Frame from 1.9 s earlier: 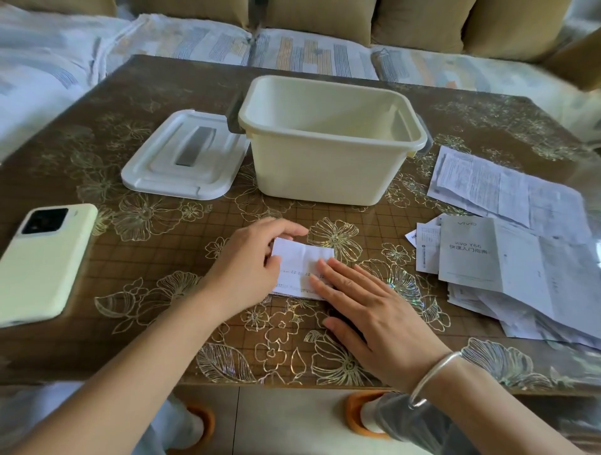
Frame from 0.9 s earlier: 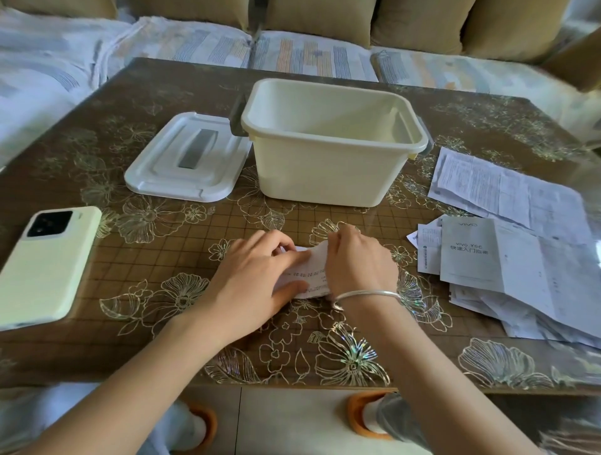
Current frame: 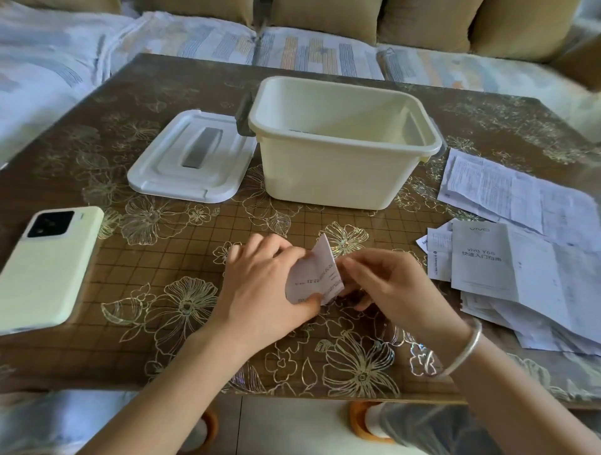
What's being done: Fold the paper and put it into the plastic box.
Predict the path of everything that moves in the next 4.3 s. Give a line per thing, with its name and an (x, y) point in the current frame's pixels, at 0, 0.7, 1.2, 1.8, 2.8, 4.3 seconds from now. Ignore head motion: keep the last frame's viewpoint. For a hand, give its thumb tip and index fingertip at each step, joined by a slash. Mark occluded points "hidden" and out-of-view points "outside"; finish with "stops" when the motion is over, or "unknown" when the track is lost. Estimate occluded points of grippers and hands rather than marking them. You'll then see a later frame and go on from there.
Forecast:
small folded white leaflet: (315, 273) (297, 273) (300, 280) (313, 166) (301, 138) hidden
left hand: (327, 297)/(306, 259) (308, 298)/(300, 245) (295, 259)/(299, 245) (306, 150)/(296, 130) (278, 83)/(307, 96) (439, 267)/(469, 255)
right hand: (345, 262)/(330, 266) (336, 300)/(296, 277) (325, 277)/(304, 263) (319, 181)/(318, 169) (314, 127)/(310, 125) (494, 306)/(502, 259)

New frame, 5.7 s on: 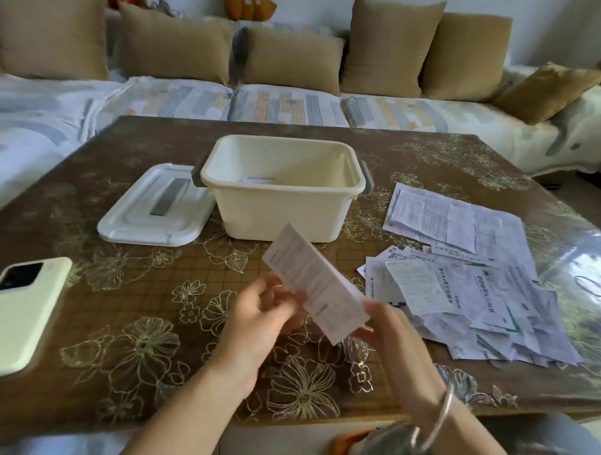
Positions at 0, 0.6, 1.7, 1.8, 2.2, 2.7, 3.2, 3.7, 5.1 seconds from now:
white vivo quick start guide: (316, 283) (309, 144) (259, 168) (256, 168) (269, 176) stops
medium creased instruction sheet: (433, 217) (433, 217) (433, 217) (433, 217) (433, 217) (434, 221) (434, 185) (359, 310) (297, 305)
left hand: (309, 296)/(301, 278) (249, 147)/(271, 145) (232, 133)/(254, 140) (229, 131)/(252, 139) (245, 133)/(267, 137) (355, 171)/(374, 173) (351, 207)/(378, 203) (313, 306)/(334, 246) (266, 331)/(278, 305)
right hand: (357, 296)/(323, 315) (332, 132)/(327, 136) (270, 162)/(273, 166) (268, 162)/(270, 168) (265, 151)/(280, 148) (415, 238)/(433, 233) (465, 201)/(458, 213) (415, 284)/(400, 283) (330, 321)/(348, 300)

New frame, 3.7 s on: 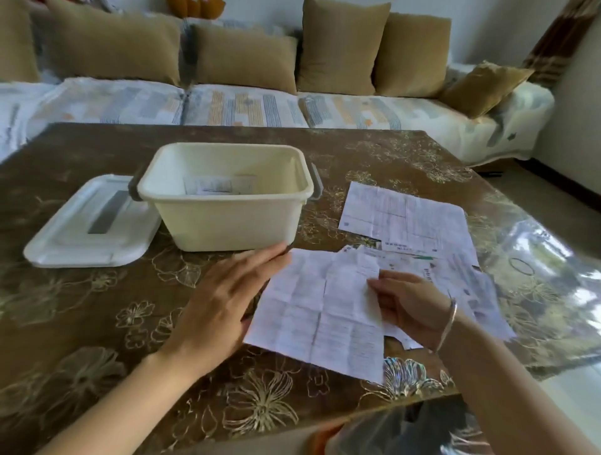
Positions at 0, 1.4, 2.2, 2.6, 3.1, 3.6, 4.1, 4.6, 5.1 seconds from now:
medium creased instruction sheet: (319, 310) (259, 311) (255, 328) (265, 326) (263, 328) (259, 324) (230, 327) (234, 330) (228, 329)
left hand: (269, 313)/(284, 252) (222, 345)/(233, 316) (235, 345)/(234, 351) (239, 340)/(229, 306) (243, 335)/(245, 315) (251, 343)/(249, 313) (223, 340)/(222, 287) (217, 342)/(217, 320) (218, 345)/(217, 317)
right hand: (367, 281)/(354, 281) (287, 326)/(304, 303) (272, 323)/(275, 324) (272, 326)/(274, 307) (250, 342)/(275, 296) (261, 291)/(265, 305) (244, 355)/(227, 346) (260, 326)/(237, 317) (246, 329)/(233, 309)

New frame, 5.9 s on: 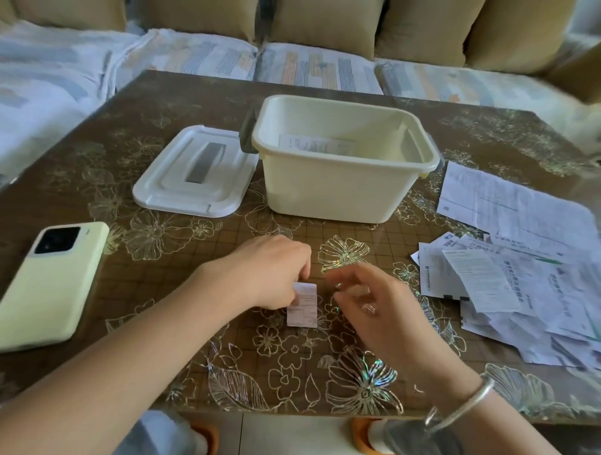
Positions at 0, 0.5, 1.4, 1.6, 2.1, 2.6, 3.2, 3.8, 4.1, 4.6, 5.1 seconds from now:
medium creased instruction sheet: (302, 305) (323, 192) (331, 122) hidden hidden hidden hidden hidden hidden hidden hidden
large instruction sheet with QR code: (516, 212) (516, 212) (516, 212) (516, 212) (516, 212) (516, 212) (523, 207) (535, 204) (534, 154) (539, 283) (375, 354)
left hand: (303, 293)/(312, 271) (317, 193)/(310, 175) (298, 102)/(297, 101) (301, 100)/(300, 102) (293, 100)/(295, 102) (294, 101)/(296, 103) (417, 138)/(418, 141) (451, 150)/(450, 153) (460, 148)/(455, 156) (448, 282)/(406, 217) (305, 372)/(309, 358)
right hand: (334, 294)/(321, 277) (331, 202)/(338, 199) (340, 99)/(338, 112) (351, 123)/(349, 133) (307, 147)/(306, 154) (327, 143)/(314, 152) (470, 222)/(483, 206) (511, 207)/(495, 199) (548, 161)/(538, 163) (584, 317)/(559, 307) (427, 394)/(402, 352)

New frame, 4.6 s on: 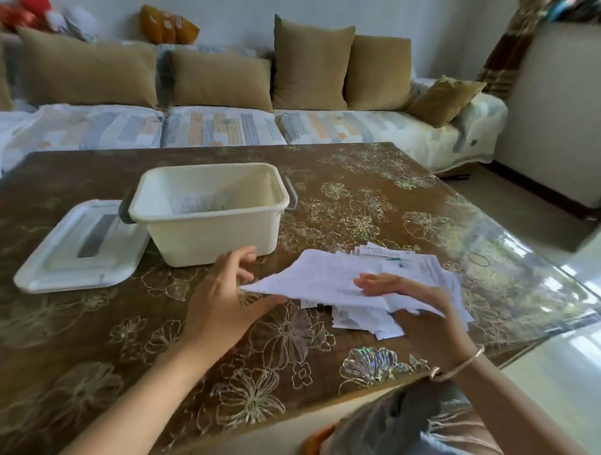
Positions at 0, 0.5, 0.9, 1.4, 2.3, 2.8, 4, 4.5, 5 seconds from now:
large instruction sheet with QR code: (338, 281) (241, 368) (247, 346) (240, 322) (240, 329) (235, 329) (242, 340) (236, 339) (227, 337)
left hand: (289, 295)/(263, 251) (193, 402)/(198, 389) (192, 363)/(195, 344) (202, 360)/(160, 328) (224, 366)/(232, 341) (207, 363)/(213, 346) (229, 362)/(236, 345) (222, 367)/(231, 348) (198, 366)/(215, 351)
right hand: (371, 296)/(361, 293) (291, 387)/(280, 359) (311, 340)/(300, 323) (295, 339)/(314, 297) (295, 320)/(298, 323) (290, 337)/(282, 333) (251, 346)/(273, 305) (266, 337)/(254, 332) (266, 363)/(246, 353)

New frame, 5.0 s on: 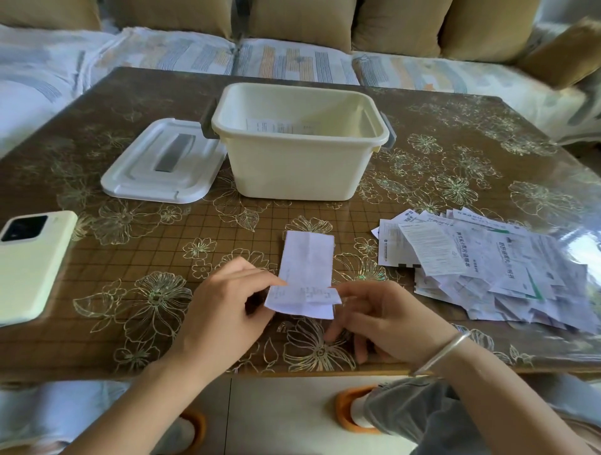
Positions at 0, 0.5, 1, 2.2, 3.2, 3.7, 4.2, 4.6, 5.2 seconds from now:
large instruction sheet with QR code: (305, 276) (308, 267) (309, 271) (304, 281) (309, 120) (284, 131) (275, 150) (262, 159) (261, 146)
left hand: (266, 300)/(286, 288) (294, 288)/(281, 251) (287, 284)/(308, 265) (292, 291)/(296, 275) (269, 100)/(281, 100) (262, 174)/(275, 154) (267, 160)/(264, 139) (262, 107)/(268, 108) (265, 98)/(273, 109)
right hand: (339, 313)/(317, 298) (312, 288)/(337, 291) (305, 306)/(306, 284) (308, 289)/(301, 277) (321, 106)/(313, 109) (293, 117)/(289, 119) (275, 133)/(278, 141) (266, 143)/(256, 145) (272, 128)/(268, 129)

